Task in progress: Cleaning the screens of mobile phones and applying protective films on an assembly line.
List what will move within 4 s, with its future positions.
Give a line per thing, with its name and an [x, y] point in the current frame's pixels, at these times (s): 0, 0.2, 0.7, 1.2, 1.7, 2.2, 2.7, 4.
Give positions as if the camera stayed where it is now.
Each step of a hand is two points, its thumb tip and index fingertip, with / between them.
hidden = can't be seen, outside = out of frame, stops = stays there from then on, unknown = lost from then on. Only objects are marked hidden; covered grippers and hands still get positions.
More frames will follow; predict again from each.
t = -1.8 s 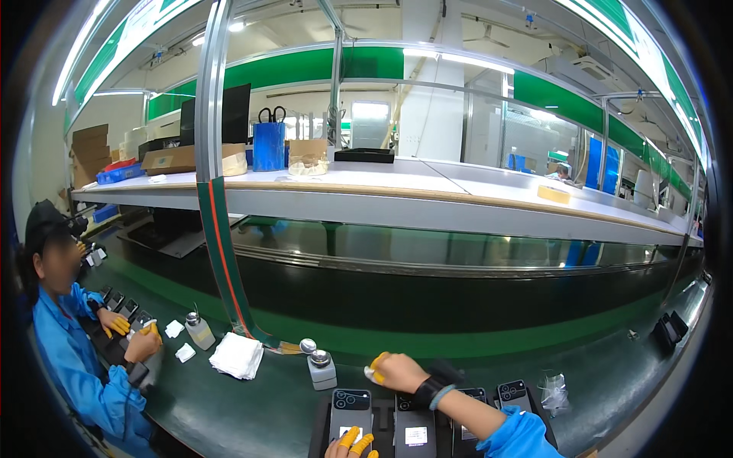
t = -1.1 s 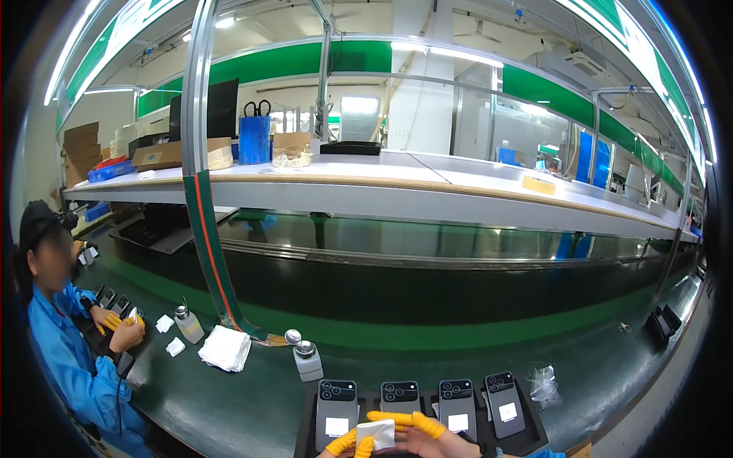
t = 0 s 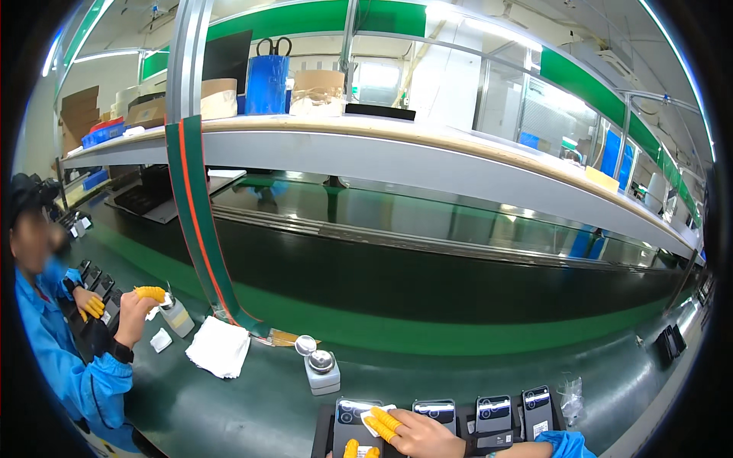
small white cleaning wipe: [376, 419] [384, 414] [380, 419] [399, 407] [381, 411] [383, 405] [350, 399] [337, 363]
left hand: [193, 344]/[195, 336] [171, 299]/[173, 297] [162, 303]/[163, 302] [113, 287]/[113, 283] [106, 286]/[107, 284] outside/[313, 441] outside/[375, 454] unknown
right hand: [396, 434]/[377, 414] [401, 434]/[387, 408] [401, 446]/[385, 417] [411, 436]/[397, 409] [403, 445]/[384, 419] [394, 440]/[384, 411] [369, 421]/[353, 395] [361, 386]/[358, 379]

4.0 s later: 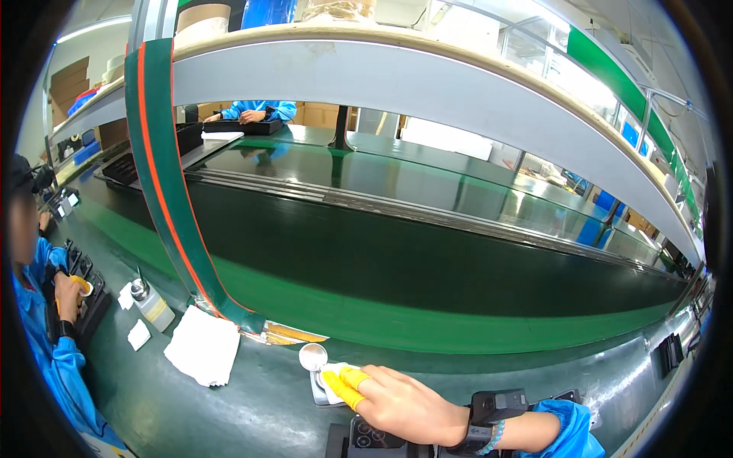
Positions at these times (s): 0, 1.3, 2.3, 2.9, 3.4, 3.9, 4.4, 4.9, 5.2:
small white cleaning wipe: [336, 384] [334, 389] [365, 445] [362, 423] [367, 422] [416, 447] [410, 450] [401, 451] [366, 452]
right hand: [368, 411]/[364, 402] [367, 416]/[357, 401] outside [388, 448]/[362, 421] [393, 442]/[363, 422] outside/[424, 457] outside outside/[396, 457] outside

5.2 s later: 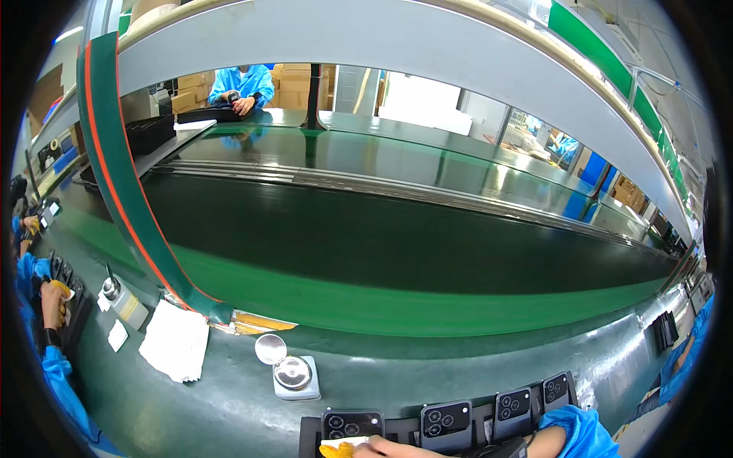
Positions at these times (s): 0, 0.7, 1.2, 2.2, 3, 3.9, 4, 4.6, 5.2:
small white cleaning wipe: [344, 447] [363, 434] [364, 437] [366, 420] [366, 416] [360, 416] [360, 415] [359, 400] [374, 421]
right hand: outside/[352, 457] outside/[355, 435] outside/[354, 440] [391, 438]/[356, 420] [395, 438]/[364, 418] [371, 435]/[352, 418] [370, 434]/[353, 419] [361, 414]/[357, 408] [378, 437]/[361, 419]

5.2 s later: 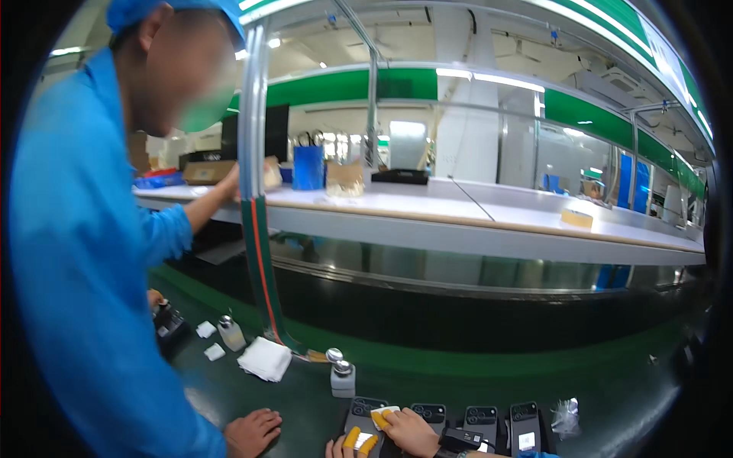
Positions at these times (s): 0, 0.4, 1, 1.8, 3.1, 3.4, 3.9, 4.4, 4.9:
small white cleaning wipe: [385, 416] [391, 421] [355, 448] [358, 437] [386, 446] [383, 452] [380, 430] [385, 423] [388, 424]
right hand: [386, 428]/[377, 413] [400, 436]/[390, 425] outside/[354, 446] [362, 453]/[353, 439] outside/[388, 455] outside/[385, 451] [386, 444]/[382, 427] [396, 438]/[378, 419] [393, 437]/[378, 420]

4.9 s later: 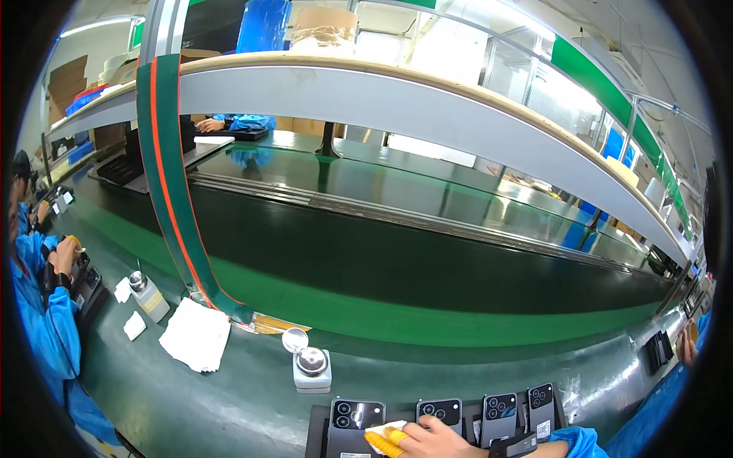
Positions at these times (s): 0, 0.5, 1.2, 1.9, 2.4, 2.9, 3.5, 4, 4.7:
small white cleaning wipe: [385, 436] [374, 425] [381, 416] [370, 404] [360, 394] [355, 395] [390, 413] [391, 430] [415, 453]
right hand: [394, 453]/[370, 432] [395, 442]/[365, 420] [402, 434]/[372, 413] [396, 422]/[378, 411] [381, 409]/[367, 399] [376, 408]/[358, 399] [416, 427]/[410, 421] [401, 454]/[386, 431] outside

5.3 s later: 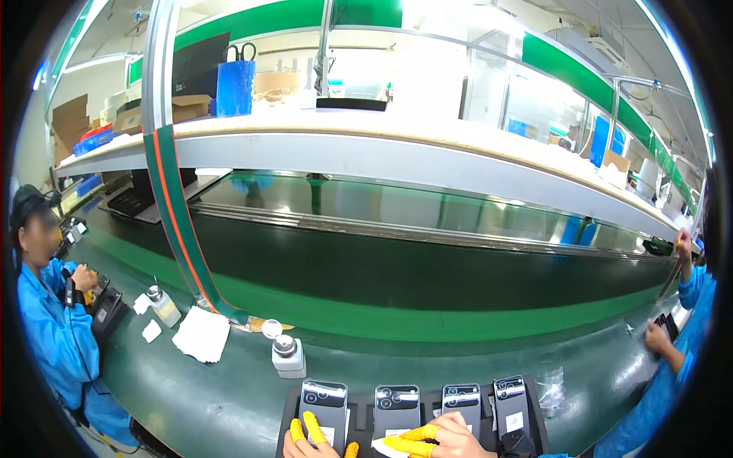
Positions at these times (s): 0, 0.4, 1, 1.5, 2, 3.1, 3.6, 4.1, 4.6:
small white cleaning wipe: [388, 448] [424, 447] [351, 389] [326, 386] [321, 396] [352, 390] [322, 384] [333, 383] [332, 381]
left hand: [353, 445]/[306, 417] [350, 434]/[303, 408] outside/[317, 432] outside/[321, 436] outside/[324, 437] outside/[335, 448] unknown
right hand: [415, 456]/[399, 445] [441, 452]/[427, 443] [369, 401]/[356, 388] [347, 394]/[339, 390] [342, 411]/[327, 405] [376, 397]/[364, 390] [347, 398]/[316, 387] [354, 401]/[328, 386] [351, 396]/[324, 384]

